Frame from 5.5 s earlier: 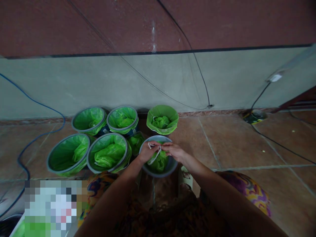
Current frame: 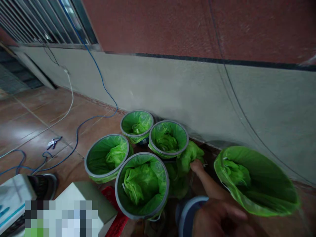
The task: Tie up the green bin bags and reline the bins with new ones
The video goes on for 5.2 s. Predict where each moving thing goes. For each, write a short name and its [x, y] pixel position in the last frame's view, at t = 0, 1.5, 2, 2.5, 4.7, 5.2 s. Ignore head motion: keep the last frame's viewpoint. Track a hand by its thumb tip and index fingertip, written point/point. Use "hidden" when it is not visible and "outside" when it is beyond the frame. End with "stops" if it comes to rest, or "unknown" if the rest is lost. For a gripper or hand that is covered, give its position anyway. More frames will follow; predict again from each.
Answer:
loose green bin bag: [176, 179] [176, 179] [177, 186] hidden [156, 164] [224, 199]

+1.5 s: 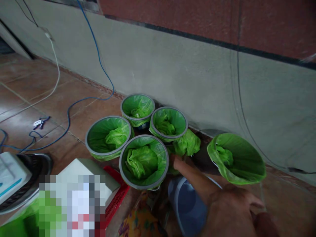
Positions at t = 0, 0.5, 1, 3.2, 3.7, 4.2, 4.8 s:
loose green bin bag: [173, 165] [174, 164] hidden [166, 139] [228, 166] hidden hidden
left hand: [267, 214]/[275, 210] [271, 221]/[285, 222] [245, 197]/[240, 188] [150, 140]/[151, 135] [239, 178]/[231, 177] unknown

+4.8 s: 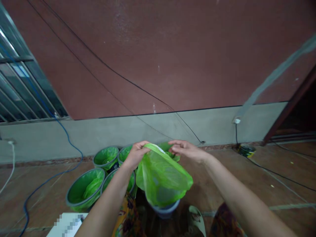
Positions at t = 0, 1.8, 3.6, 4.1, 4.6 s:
loose green bin bag: [163, 176] [163, 167] [164, 178] [166, 178] [163, 182]
left hand: [153, 149]/[153, 148] [126, 160]/[129, 153] [133, 171]/[135, 165] [136, 167]/[137, 162] [147, 172]/[150, 164]
right hand: [173, 149]/[168, 146] [204, 160]/[200, 156] [198, 170]/[192, 161] unknown

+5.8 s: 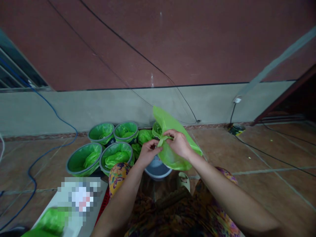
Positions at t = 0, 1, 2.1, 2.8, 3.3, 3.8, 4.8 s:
loose green bin bag: [174, 140] [181, 148] [165, 134] [145, 161] [140, 170] [145, 167] [132, 186]
left hand: [162, 148]/[161, 148] [153, 148]/[154, 148] [123, 134]/[123, 129] [102, 149]/[102, 146] unknown
right hand: [169, 140]/[162, 136] [182, 128]/[177, 128] [210, 151]/[204, 148] [161, 208]/[166, 216] [145, 228]/[151, 231] [145, 227]/[152, 229] [147, 162]/[146, 156]

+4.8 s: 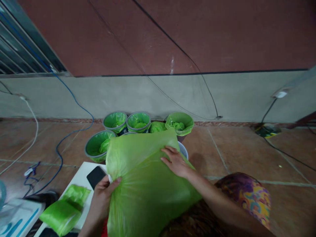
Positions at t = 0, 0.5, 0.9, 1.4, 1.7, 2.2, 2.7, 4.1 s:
loose green bin bag: [146, 181] [136, 187] [141, 187] [181, 152] [193, 141] [193, 143] [204, 151] [229, 194]
left hand: [124, 180]/[122, 175] [110, 188]/[102, 189] [111, 186]/[105, 185] [135, 146]/[134, 140] [142, 134]/[137, 123] [153, 140]/[151, 128] [150, 139]/[149, 138] [196, 177]/[195, 177]
right hand: [161, 158]/[160, 151] [160, 166]/[159, 160] [170, 170]/[167, 176] [231, 140]/[230, 129] [254, 140]/[246, 130] [243, 148]/[237, 137] [270, 149]/[267, 149] [285, 193]/[272, 192]

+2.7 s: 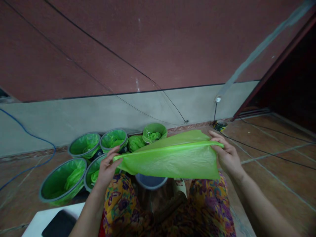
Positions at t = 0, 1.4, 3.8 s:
loose green bin bag: [170, 157] [201, 190] [199, 177]
left hand: [122, 158]/[122, 157] [175, 184]/[174, 184] [147, 162]/[146, 162]
right hand: [210, 144]/[209, 144] [232, 174]/[227, 176] [259, 180]/[264, 188]

